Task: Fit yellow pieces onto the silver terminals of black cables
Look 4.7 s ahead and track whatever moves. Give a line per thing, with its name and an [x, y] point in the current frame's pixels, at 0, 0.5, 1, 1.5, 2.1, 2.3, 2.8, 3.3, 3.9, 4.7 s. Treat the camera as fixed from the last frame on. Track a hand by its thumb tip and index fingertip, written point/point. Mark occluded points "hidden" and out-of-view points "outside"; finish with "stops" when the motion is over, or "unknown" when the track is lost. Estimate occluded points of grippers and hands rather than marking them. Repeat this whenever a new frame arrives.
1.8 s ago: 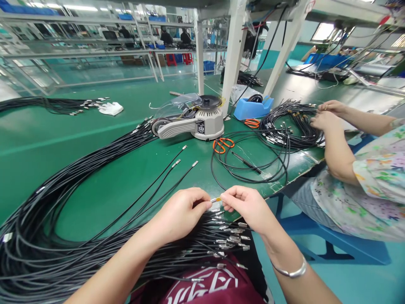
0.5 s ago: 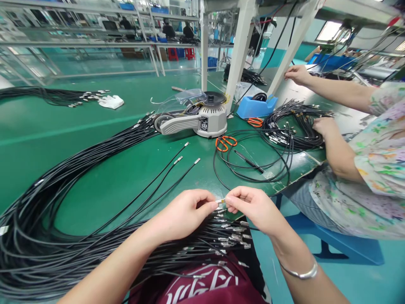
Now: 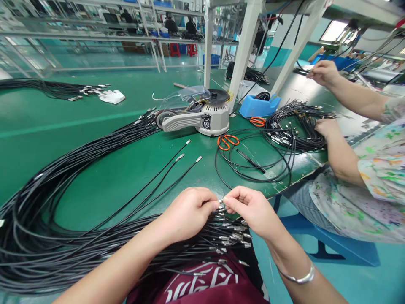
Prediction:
black cable with silver terminal: [220, 202] [221, 198] [218, 200] [230, 213] hidden hidden hidden hidden hidden hidden
black cable with silver terminal: [198, 160] [198, 160] [198, 160] [196, 159] [205, 164] [205, 163] [195, 155] [200, 156] [207, 159] [206, 157]
small yellow tape piece: hidden hidden hidden hidden hidden hidden hidden [213, 146] [208, 163] [207, 161]
left hand: [218, 203]/[218, 215] [220, 200]/[220, 212] [217, 201]/[213, 216] [196, 164]/[195, 165] [206, 169]/[205, 163] [206, 168]/[206, 167] [193, 163]/[198, 161] [197, 164]/[201, 162] [203, 170]/[205, 167] [199, 171]/[208, 164]
right hand: [225, 199]/[227, 206] [226, 197]/[226, 204] [222, 201]/[222, 206] [237, 213]/[239, 221] [207, 157]/[207, 162] [206, 157]/[207, 162] [224, 99]/[221, 102] [214, 144]/[214, 150] [208, 163]/[209, 169] [207, 163]/[207, 168]

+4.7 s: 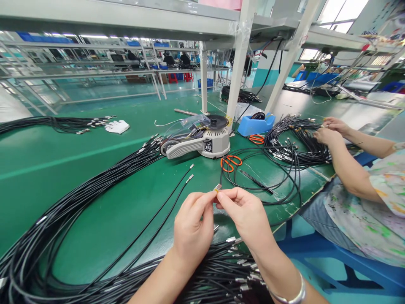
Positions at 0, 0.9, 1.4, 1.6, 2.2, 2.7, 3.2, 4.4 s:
black cable with silver terminal: [216, 189] [214, 186] [218, 188] [218, 188] [223, 206] [231, 205] [242, 215] [238, 222]
small yellow tape piece: [217, 192] [214, 189] [216, 190] [217, 191] [222, 204] [229, 206] [241, 214] [241, 218]
left hand: [210, 203]/[219, 195] [210, 197]/[212, 194] [215, 197]/[216, 202] [217, 195]/[217, 203] [220, 211]/[217, 229] [229, 210]/[226, 222] [240, 217]/[242, 228] [232, 237]/[231, 224]
right hand: [218, 195]/[218, 199] [218, 193]/[217, 197] [219, 193]/[218, 196] [220, 193]/[218, 195] [224, 206]/[227, 206] [243, 195]/[233, 192] [244, 216]/[243, 218] [246, 216]/[247, 222]

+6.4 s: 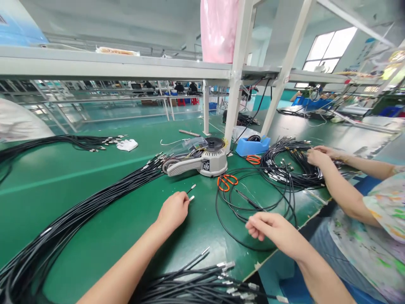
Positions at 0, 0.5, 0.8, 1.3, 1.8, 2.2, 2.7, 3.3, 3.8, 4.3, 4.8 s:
black cable with silver terminal: [190, 199] [191, 202] [190, 203] [202, 209] [201, 211] [201, 210] [199, 209] [201, 208] [201, 210] stops
small yellow tape piece: hidden hidden [225, 150] [208, 214] [203, 218] [201, 215] [200, 213] [201, 211] [201, 213] stops
left hand: [187, 201]/[190, 203] [193, 205]/[194, 205] [191, 207]/[193, 202] [201, 217]/[202, 215] [198, 221]/[200, 219] [195, 222]/[202, 220] [196, 220]/[201, 212] [197, 219]/[200, 213] [196, 219]/[199, 214] [198, 219]/[202, 216] [198, 220]/[201, 218]
right hand: [250, 217]/[249, 229] [225, 144]/[223, 147] [226, 153]/[224, 154] [209, 216]/[209, 221] [204, 221]/[200, 221] [204, 219]/[200, 221] [203, 219]/[199, 220] [214, 211]/[208, 211] [202, 216]/[202, 220] [205, 213]/[205, 217] [204, 218]/[204, 222]

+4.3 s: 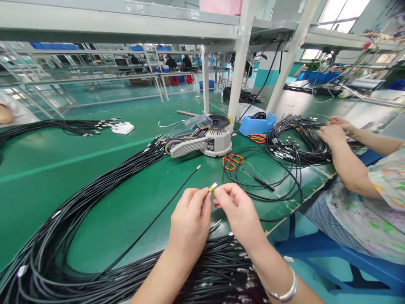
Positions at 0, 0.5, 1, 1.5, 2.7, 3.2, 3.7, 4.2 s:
black cable with silver terminal: [213, 187] [212, 188] [212, 190] [214, 191] [223, 222] [229, 205] [230, 215] [236, 216]
small yellow tape piece: [212, 191] [212, 192] [212, 193] [212, 194] [222, 223] [229, 217] [234, 212] [240, 214]
left hand: [208, 197]/[211, 194] [208, 197]/[211, 195] [208, 198]/[212, 200] [212, 195]/[213, 205] [221, 225]/[224, 233] [230, 209]/[228, 221] [226, 220]/[227, 225] [239, 220]/[236, 235]
right hand: [216, 190]/[215, 194] [214, 195]/[214, 199] [214, 196]/[214, 200] [217, 197]/[216, 201] [226, 222]/[221, 221] [231, 202]/[234, 208] [238, 209]/[238, 214] [243, 211]/[245, 216]

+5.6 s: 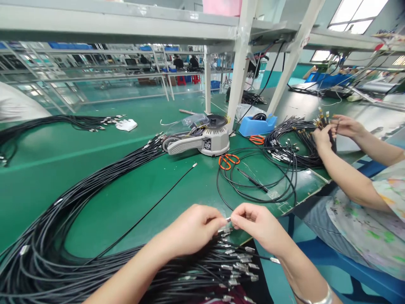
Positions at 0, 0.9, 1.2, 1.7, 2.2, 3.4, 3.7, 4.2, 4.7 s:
black cable with silver terminal: [194, 165] [201, 176] [198, 181] [201, 178] [206, 181] [206, 185] stops
small yellow tape piece: hidden hidden [224, 120] [206, 169] [216, 188] [205, 189] stops
left hand: [223, 216]/[221, 231] [203, 179]/[204, 180] [199, 180]/[201, 185] [202, 183]/[203, 185] [205, 188]/[207, 184] [202, 199]/[205, 195] [201, 198]/[207, 189] [202, 196]/[206, 193] [202, 197]/[207, 192]
right hand: [231, 218]/[234, 225] [230, 119]/[229, 127] [224, 120]/[224, 122] [207, 170]/[207, 170] [220, 187]/[216, 189] [208, 192]/[203, 193] [209, 192]/[203, 192] [208, 191]/[203, 192] [212, 196]/[207, 187]

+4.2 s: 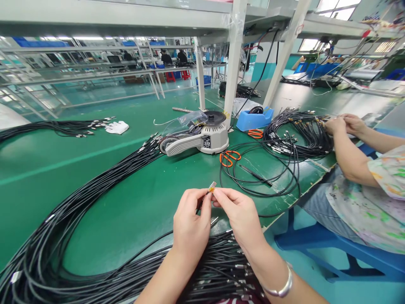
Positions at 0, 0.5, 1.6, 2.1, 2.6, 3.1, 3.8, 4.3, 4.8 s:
black cable with silver terminal: [212, 187] [214, 187] [213, 190] [213, 192] [215, 192] [215, 193] [218, 203] [228, 206] [238, 207]
small yellow tape piece: [211, 190] [214, 190] [212, 194] [213, 194] [214, 195] [215, 195] [217, 206] [228, 209] [239, 207]
left hand: [210, 197]/[213, 194] [210, 198]/[215, 193] [211, 198]/[216, 201] [215, 199]/[214, 211] [217, 202]/[219, 213] [217, 201]/[218, 210] [215, 214]/[211, 233] [229, 215]/[227, 232] [238, 211]/[237, 228]
right hand: [215, 192]/[210, 193] [221, 197]/[213, 188] [218, 197]/[216, 198] [220, 198]/[218, 202] [222, 197]/[219, 202] [222, 197]/[220, 204] [220, 204]/[220, 206] [236, 200]/[226, 194] [242, 206]/[237, 205]

